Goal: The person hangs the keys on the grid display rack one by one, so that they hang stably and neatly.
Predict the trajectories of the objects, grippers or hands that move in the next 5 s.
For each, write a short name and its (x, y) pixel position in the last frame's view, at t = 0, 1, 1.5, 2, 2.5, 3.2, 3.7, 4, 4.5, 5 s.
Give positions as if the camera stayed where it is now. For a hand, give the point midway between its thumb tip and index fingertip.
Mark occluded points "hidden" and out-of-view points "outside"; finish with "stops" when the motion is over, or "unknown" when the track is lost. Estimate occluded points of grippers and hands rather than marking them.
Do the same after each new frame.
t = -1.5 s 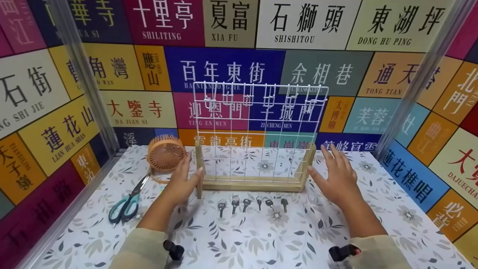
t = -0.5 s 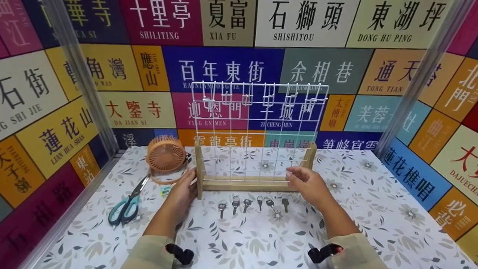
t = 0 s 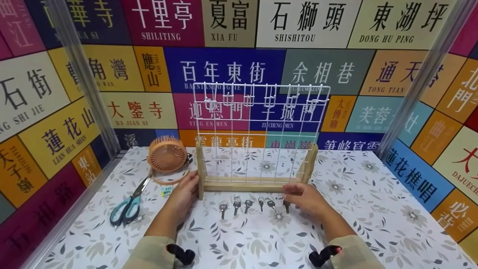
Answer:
dark brass key: (286, 205) (287, 205) (283, 192) (261, 175) (234, 144) (209, 113) stops
right hand: (288, 188) (290, 194) (287, 181) (267, 161) (242, 131) (218, 100) (215, 98) (229, 118) (262, 152) (277, 168)

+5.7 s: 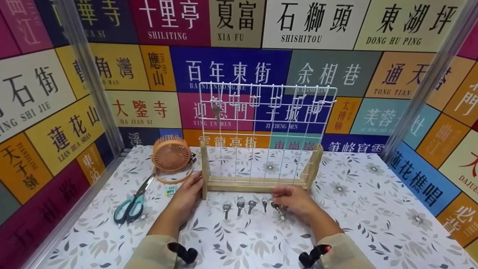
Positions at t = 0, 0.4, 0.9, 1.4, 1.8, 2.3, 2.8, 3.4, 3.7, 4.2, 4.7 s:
long silver key: (276, 207) (277, 208) (277, 206) (274, 198) (268, 184) (255, 171) (243, 126) (233, 109) stops
right hand: (277, 192) (276, 196) (277, 195) (277, 185) (275, 173) (265, 157) (249, 117) (242, 96) (242, 93) (245, 99) (257, 135)

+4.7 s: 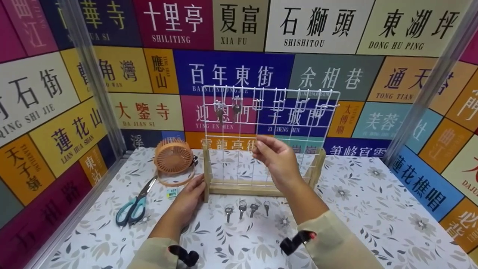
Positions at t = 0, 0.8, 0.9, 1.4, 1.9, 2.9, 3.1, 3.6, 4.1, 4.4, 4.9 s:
small silver key: (267, 208) (267, 208) (267, 208) (267, 208) (266, 208) (268, 193) (276, 180) (272, 161) (265, 129) (260, 113) (257, 108)
right hand: (260, 138) (272, 173) (271, 176) (272, 188) (271, 198) (273, 183) (280, 171) (279, 150) (271, 120) (269, 104) (266, 98)

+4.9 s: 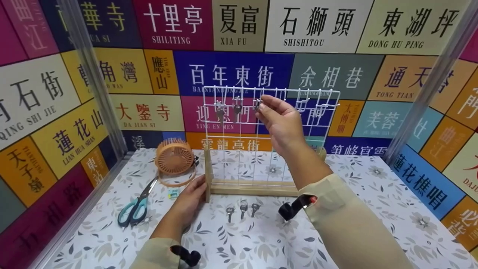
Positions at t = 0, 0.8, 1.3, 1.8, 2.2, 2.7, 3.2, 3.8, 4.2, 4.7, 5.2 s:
round-headed silver key: (255, 208) (255, 208) (255, 208) (255, 208) (255, 208) (255, 208) (255, 209) (265, 195) (271, 176) (284, 143) (286, 114)
right hand: (266, 98) (266, 109) (272, 152) (267, 174) (265, 187) (264, 198) (263, 199) (268, 183) (279, 166) (292, 130) (294, 100)

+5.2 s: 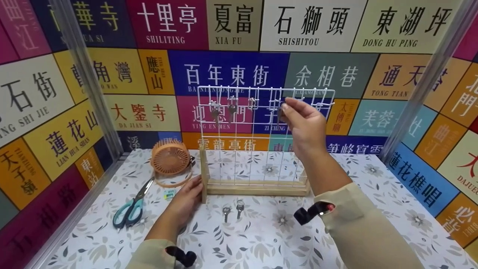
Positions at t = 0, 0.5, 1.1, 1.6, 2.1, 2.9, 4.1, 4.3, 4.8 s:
right hand: (289, 99) (286, 97) (285, 101) (269, 147) (263, 168) (253, 189) (246, 202) (246, 204) (245, 207)

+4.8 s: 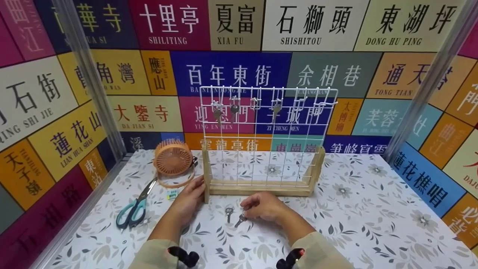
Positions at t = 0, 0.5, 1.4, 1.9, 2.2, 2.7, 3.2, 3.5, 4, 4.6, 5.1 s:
silver key with ring: (242, 219) (243, 218) (265, 170) (294, 133) (300, 117) (303, 110) (300, 110) stops
right hand: (248, 208) (249, 207) (271, 154) (302, 116) (310, 102) (314, 94) (312, 96) (306, 108) (277, 149) (240, 175) (237, 192)

